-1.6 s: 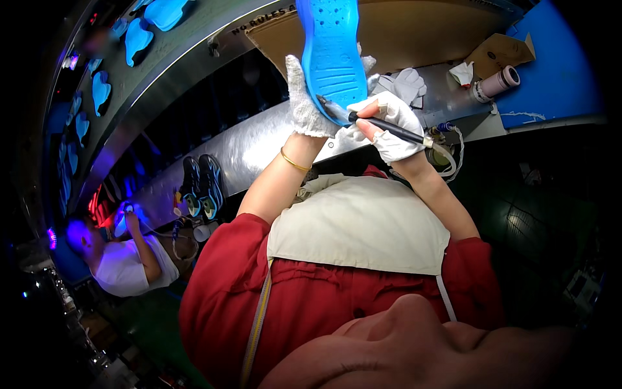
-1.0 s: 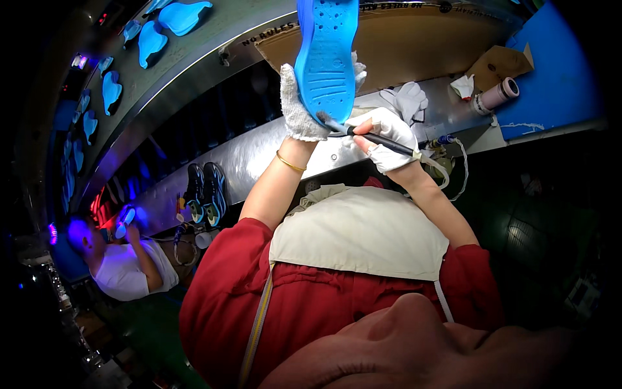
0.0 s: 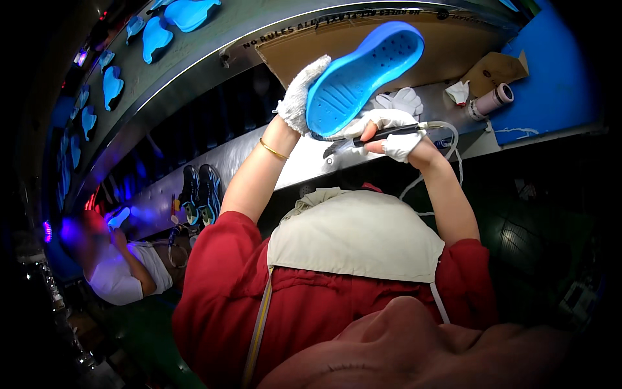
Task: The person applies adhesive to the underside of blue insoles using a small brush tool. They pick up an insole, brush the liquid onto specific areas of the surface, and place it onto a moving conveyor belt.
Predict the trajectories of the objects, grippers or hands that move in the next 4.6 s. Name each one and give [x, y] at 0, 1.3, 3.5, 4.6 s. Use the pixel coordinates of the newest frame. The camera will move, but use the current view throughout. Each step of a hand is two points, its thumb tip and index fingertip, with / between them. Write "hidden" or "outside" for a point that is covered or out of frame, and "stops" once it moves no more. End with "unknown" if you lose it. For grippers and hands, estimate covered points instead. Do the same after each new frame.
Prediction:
black-handled glue brush with hose: [377, 137] [382, 120] [429, 107] [370, 114]
blue shoe sole: [363, 78] [353, 81] outside outside
blue shoe sole: [191, 12] [191, 12] [191, 12] [151, 134]
left hand: [321, 57]/[346, 69] [313, 77]/[360, 74] outside [83, 128]/[94, 133]
right hand: [363, 150]/[362, 140] [369, 121]/[374, 113] [422, 113]/[428, 108] [360, 118]/[363, 107]

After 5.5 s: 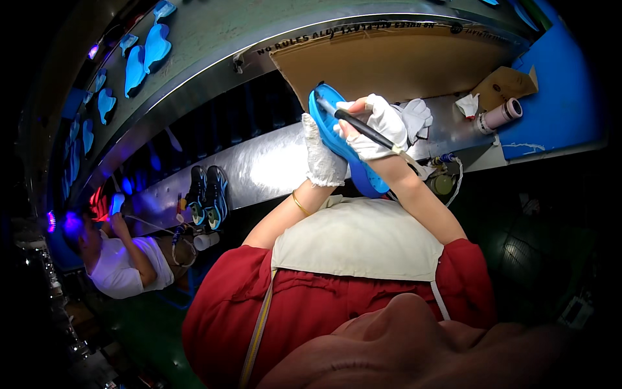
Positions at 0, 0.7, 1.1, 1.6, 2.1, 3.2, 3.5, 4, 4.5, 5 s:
black-handled glue brush with hose: [362, 127] [372, 160] [365, 157] [364, 152] [366, 150] [372, 135] [394, 133] [404, 129] [381, 148] [377, 168]
blue shoe sole: [347, 139] [331, 152] [322, 119] [285, 97] [301, 96] [329, 118] [302, 89] [345, 142] [352, 136] [329, 119]
left hand: [298, 114]/[337, 102] [284, 122]/[335, 116] [271, 112]/[339, 97] [231, 113]/[301, 63] [241, 107]/[330, 69] [335, 78]/[339, 90] [258, 73]/[306, 68] [325, 117]/[360, 120] [319, 108]/[361, 108] [291, 96]/[340, 89]
right hand: [345, 121]/[354, 109] [355, 160]/[358, 156] [357, 157]/[358, 152] [359, 151]/[355, 146] [353, 157]/[356, 150] [359, 152]/[362, 148] [380, 144]/[384, 137] [388, 126]/[397, 120] [368, 146]/[373, 137] [360, 171]/[364, 164]

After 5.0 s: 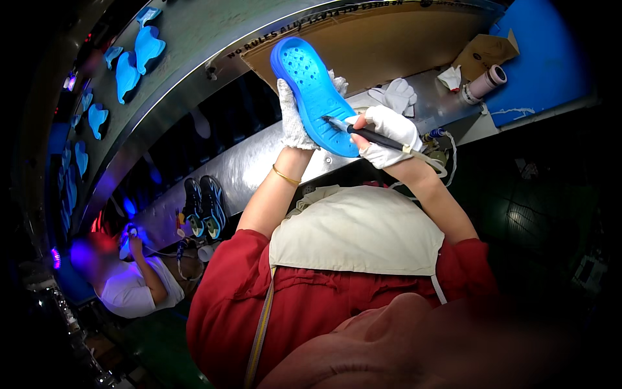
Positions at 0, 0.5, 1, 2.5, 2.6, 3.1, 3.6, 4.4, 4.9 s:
black-handled glue brush with hose: [369, 135] [375, 125] [360, 137] [357, 132] [352, 135] [380, 121] [381, 94] [396, 107] [387, 107]
blue shoe sole: [316, 98] [320, 77] [308, 68] [339, 77] [343, 84] [346, 103] [334, 102] [307, 57] outside
left hand: [276, 82]/[323, 70] [273, 85]/[329, 63] [259, 86]/[314, 55] [297, 58]/[324, 70] [307, 61]/[325, 74] [327, 72]/[341, 90] [301, 79]/[345, 88] [259, 37]/[317, 39] [213, 14]/outside
right hand: [353, 141]/[356, 133] [358, 132]/[362, 123] [346, 139]/[351, 132] [346, 146]/[345, 138] [343, 145]/[341, 139] [362, 137]/[363, 130] [375, 100]/[377, 93] [385, 109]/[386, 105] [370, 113]/[373, 102]

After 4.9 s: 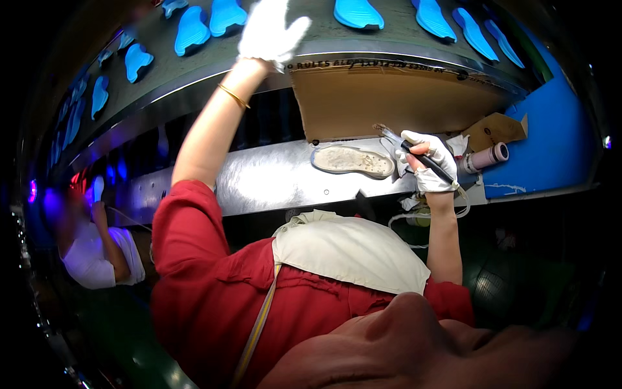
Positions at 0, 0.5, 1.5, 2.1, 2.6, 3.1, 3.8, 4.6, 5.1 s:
black-handled glue brush with hose: [420, 156] [392, 155] [390, 147] [360, 170] [369, 180] [333, 161] [336, 190] [322, 239] [329, 209]
blue shoe sole: [227, 15] [178, 28] [350, 169] [335, 163] [335, 167] [277, 117] [276, 142] [305, 202] [297, 196]
blue shoe sole: [191, 31] [134, 63] [171, 41] [171, 41] [171, 41] [171, 41] [171, 41] hidden hidden
left hand: [302, 19]/outside [181, 38]/[172, 32] [312, 132]/[354, 129] [300, 128]/[339, 127] [307, 147]/[341, 154] [239, 123]/[305, 104] [236, 148]/[302, 118] [312, 177]/[318, 175] [306, 169]/[317, 171]
right hand: [405, 156]/[410, 148] [381, 157]/[384, 151] [372, 142]/[380, 136] [346, 166]/[353, 157] [357, 179]/[360, 173] [322, 162]/[327, 154] [328, 194]/[332, 187] [311, 245]/[311, 240] [319, 217]/[320, 214]

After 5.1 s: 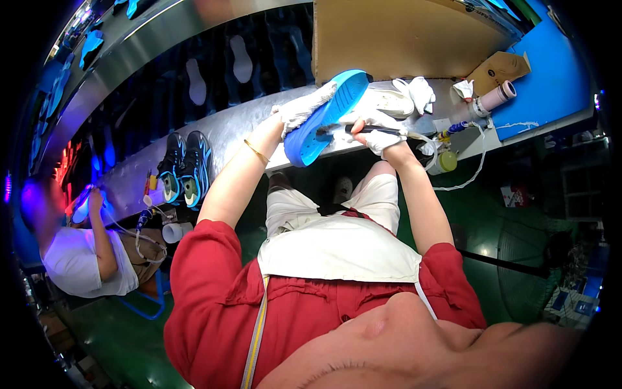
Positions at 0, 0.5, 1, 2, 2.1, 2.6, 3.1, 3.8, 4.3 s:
black-handled glue brush with hose: [365, 129] [381, 126] [369, 143] [398, 145] [388, 153] [372, 156] [375, 155] [373, 158] [384, 152]
blue shoe sole: [326, 118] [302, 115] [340, 144] [346, 105] [352, 102] [345, 89] [347, 85] [363, 98] [374, 126]
left hand: [333, 87]/[339, 99] [275, 81]/[316, 90] [319, 116]/[348, 119] [306, 100]/[348, 91] [310, 100]/[353, 91] [306, 95]/[347, 86] [305, 83]/[353, 81] [331, 78]/[366, 92] [366, 96]/[371, 104]
right hand: [355, 142]/[355, 138] [365, 132]/[372, 123] [356, 139]/[362, 133] [382, 145]/[387, 138] [373, 152]/[379, 144] [363, 155]/[365, 148] [363, 159]/[365, 152] [362, 163]/[364, 158] [374, 165]/[376, 159]

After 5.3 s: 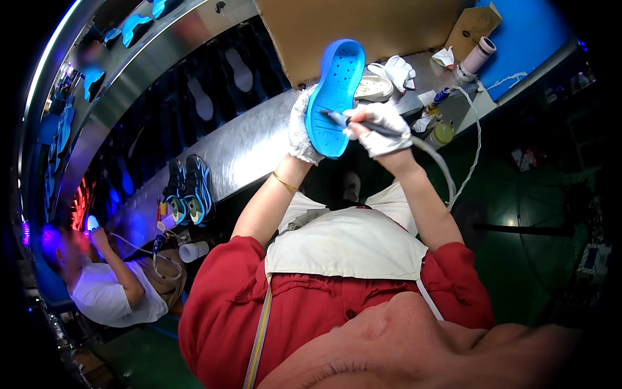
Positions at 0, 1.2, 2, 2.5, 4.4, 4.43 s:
black-handled glue brush with hose: [366, 124] [366, 119] [373, 74] [409, 106] [360, 125] [358, 124]
blue shoe sole: [334, 99] [323, 107] [312, 89] outside hidden hidden
blue shoe sole: hidden hidden outside outside [318, 164] [320, 162]
left hand: [303, 91]/[335, 88] [292, 98]/[326, 96] [283, 91]/[302, 72] outside [278, 126]/[326, 120] [278, 126]/[323, 117]
right hand: [350, 131]/[351, 126] [362, 119]/[359, 118] [362, 80]/[360, 76] [386, 107]/[393, 99] [345, 129]/[350, 123] [340, 128]/[347, 119]

